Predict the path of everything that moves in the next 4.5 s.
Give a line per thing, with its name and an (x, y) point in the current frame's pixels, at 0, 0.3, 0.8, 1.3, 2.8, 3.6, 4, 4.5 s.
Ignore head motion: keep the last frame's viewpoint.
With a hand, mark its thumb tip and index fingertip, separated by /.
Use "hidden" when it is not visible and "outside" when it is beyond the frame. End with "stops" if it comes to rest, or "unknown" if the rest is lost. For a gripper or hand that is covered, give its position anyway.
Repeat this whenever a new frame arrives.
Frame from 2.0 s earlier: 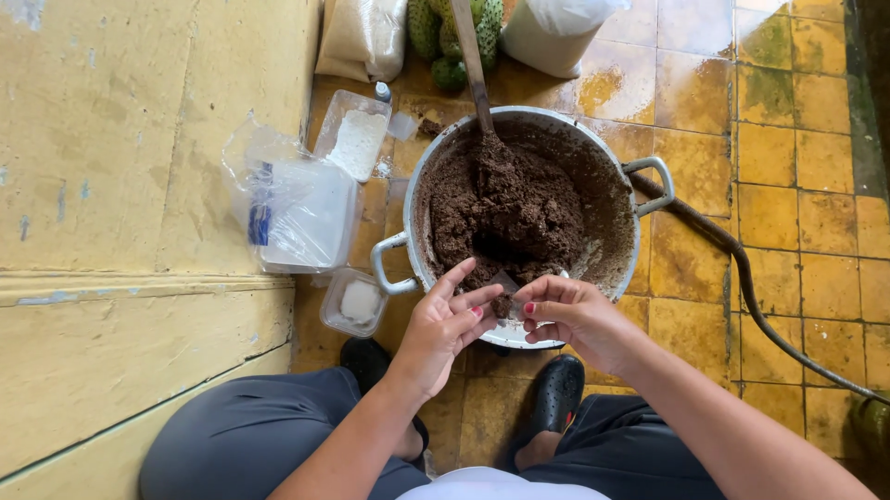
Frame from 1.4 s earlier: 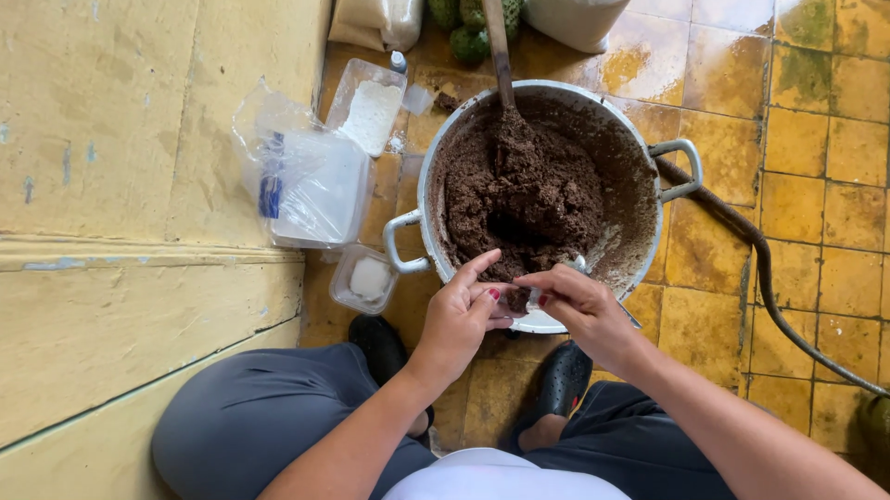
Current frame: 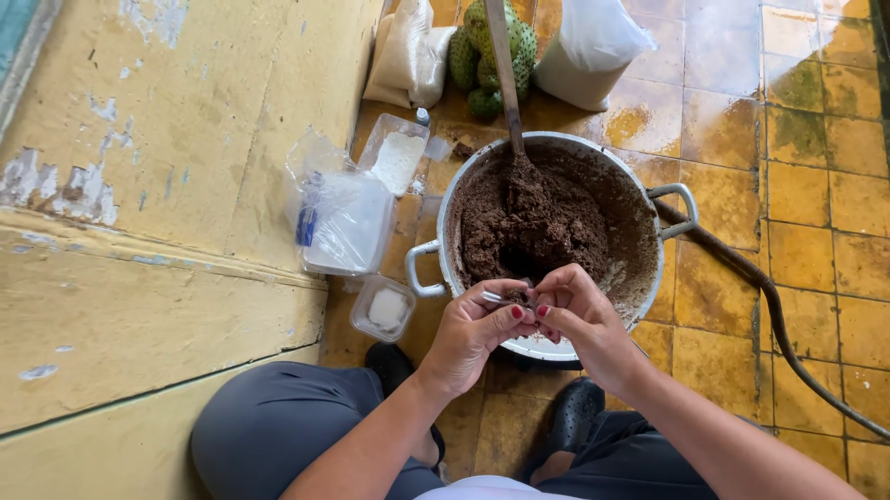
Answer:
small clear plastic wrapper with brown paste: (521, 304) (519, 305) (524, 306) (543, 349) (540, 336) (544, 343) (541, 339) (537, 334)
left hand: (523, 307)/(526, 285) (513, 300)/(518, 280) (514, 302)/(519, 285) (535, 343)/(540, 337) (525, 344)/(537, 320) (528, 347)/(541, 328) (532, 346)/(541, 325) (536, 341)/(545, 322)
right hand: (542, 310)/(543, 288) (538, 324)/(541, 304) (538, 308)/(537, 305) (560, 329)/(558, 332) (548, 343)/(525, 301) (557, 345)/(523, 309) (554, 339)/(522, 309) (544, 322)/(530, 295)

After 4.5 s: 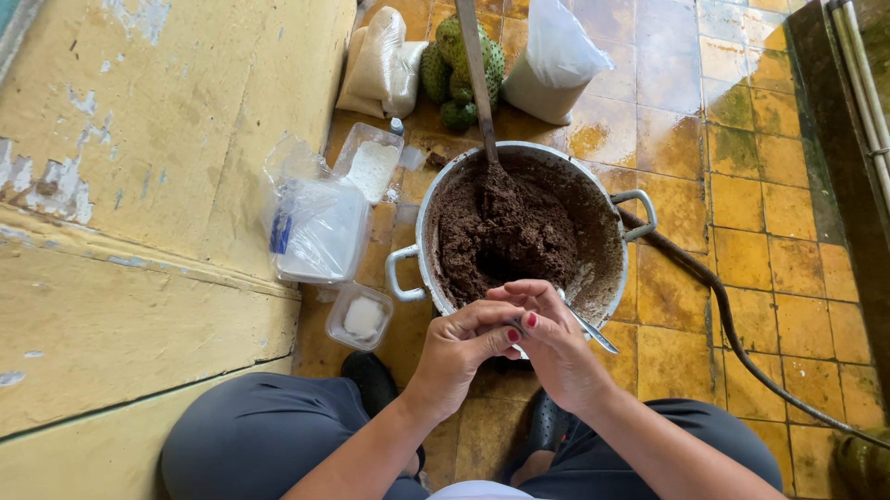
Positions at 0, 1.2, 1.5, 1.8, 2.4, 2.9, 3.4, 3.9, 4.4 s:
small clear plastic wrapper with brown paste: (519, 326) (514, 328) (518, 331) (517, 333) (519, 332) (506, 315) stops
left hand: (519, 333)/(526, 315) (503, 318)/(508, 314) (505, 320)/(510, 315) (506, 321)/(508, 320) (505, 321)/(509, 316) (494, 310)/(501, 297) (493, 309)/(496, 295) (494, 311)/(495, 294) (493, 315)/(496, 302)
right hand: (526, 315)/(510, 291) (526, 319)/(523, 320) (529, 321)/(526, 322) (530, 322)/(525, 323) (530, 317)/(527, 319) (517, 330)/(512, 309) (516, 324)/(510, 306) stops

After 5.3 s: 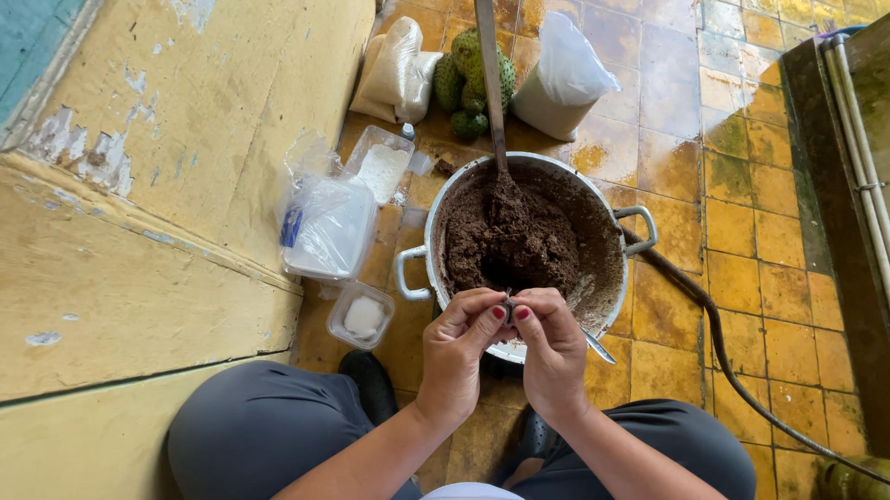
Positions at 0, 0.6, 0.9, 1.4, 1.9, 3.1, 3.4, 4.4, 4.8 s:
right hand: (524, 311)/(516, 310) (536, 307)/(520, 290) (531, 309)/(524, 304) (523, 321)/(523, 310) (524, 325)/(520, 313) (526, 316)/(527, 312) (525, 322)/(522, 315) (519, 320)/(516, 317) (516, 319)/(514, 320)

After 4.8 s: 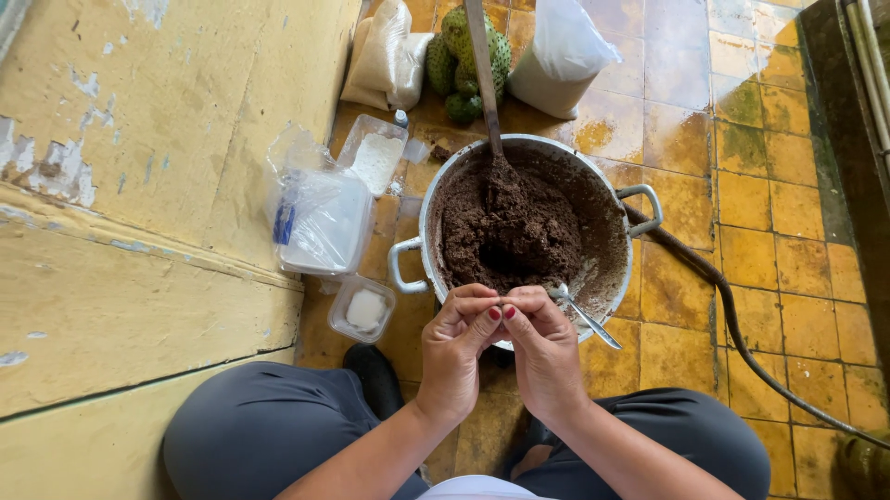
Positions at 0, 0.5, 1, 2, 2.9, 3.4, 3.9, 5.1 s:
small clear plastic wrapper with brown paste: (502, 308) (527, 292) (868, 447) hidden hidden hidden hidden hidden
left hand: (497, 315)/(498, 308) (483, 303)/(481, 286) (432, 283)/(429, 263) (347, 268)/(348, 272) (409, 340)/(416, 330) (416, 330)/(422, 319) (414, 348)/(421, 347) (417, 336)/(418, 340)
right hand: (509, 312)/(508, 313) (550, 289)/(543, 282) (888, 459)/(886, 441) unknown

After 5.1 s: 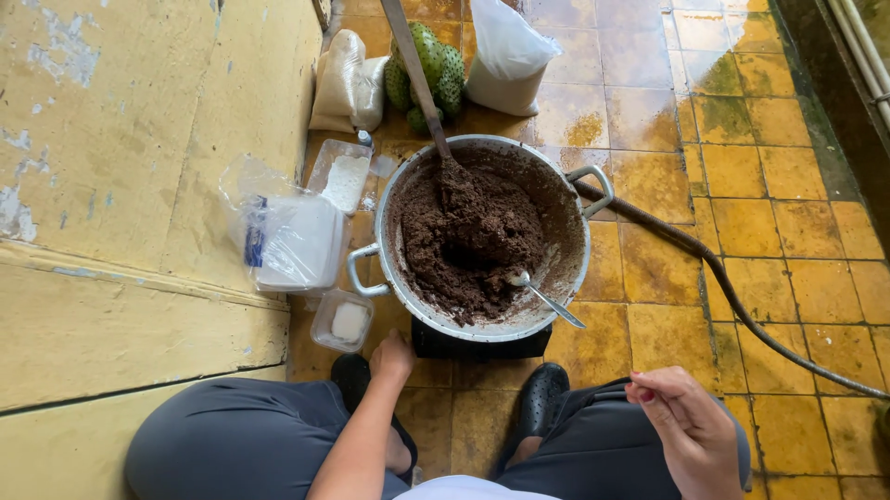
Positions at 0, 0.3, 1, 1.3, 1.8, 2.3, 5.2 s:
left hand: (400, 340)/(403, 344) (405, 341)/(408, 348) (408, 339)/(407, 348) (402, 360)/(408, 356) (405, 357)/(407, 348) (399, 363)/(405, 361) (335, 323)/(336, 319)

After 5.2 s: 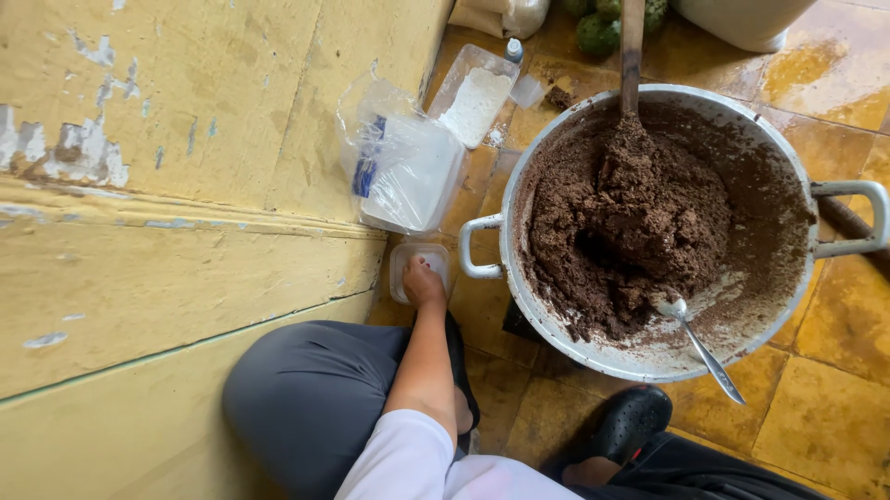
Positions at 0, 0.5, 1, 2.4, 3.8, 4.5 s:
metal spoon: (698, 344) (698, 344) (698, 344) (701, 311) (609, 263) (602, 269)
small empty clear plastic sheet: hidden hidden hidden (458, 211) (473, 222) (475, 224)
left hand: (423, 265)/(424, 261) (426, 266)/(429, 265) (419, 250)/(420, 256) (432, 214)/(443, 198) (448, 214)/(467, 208) (443, 218)/(464, 214)

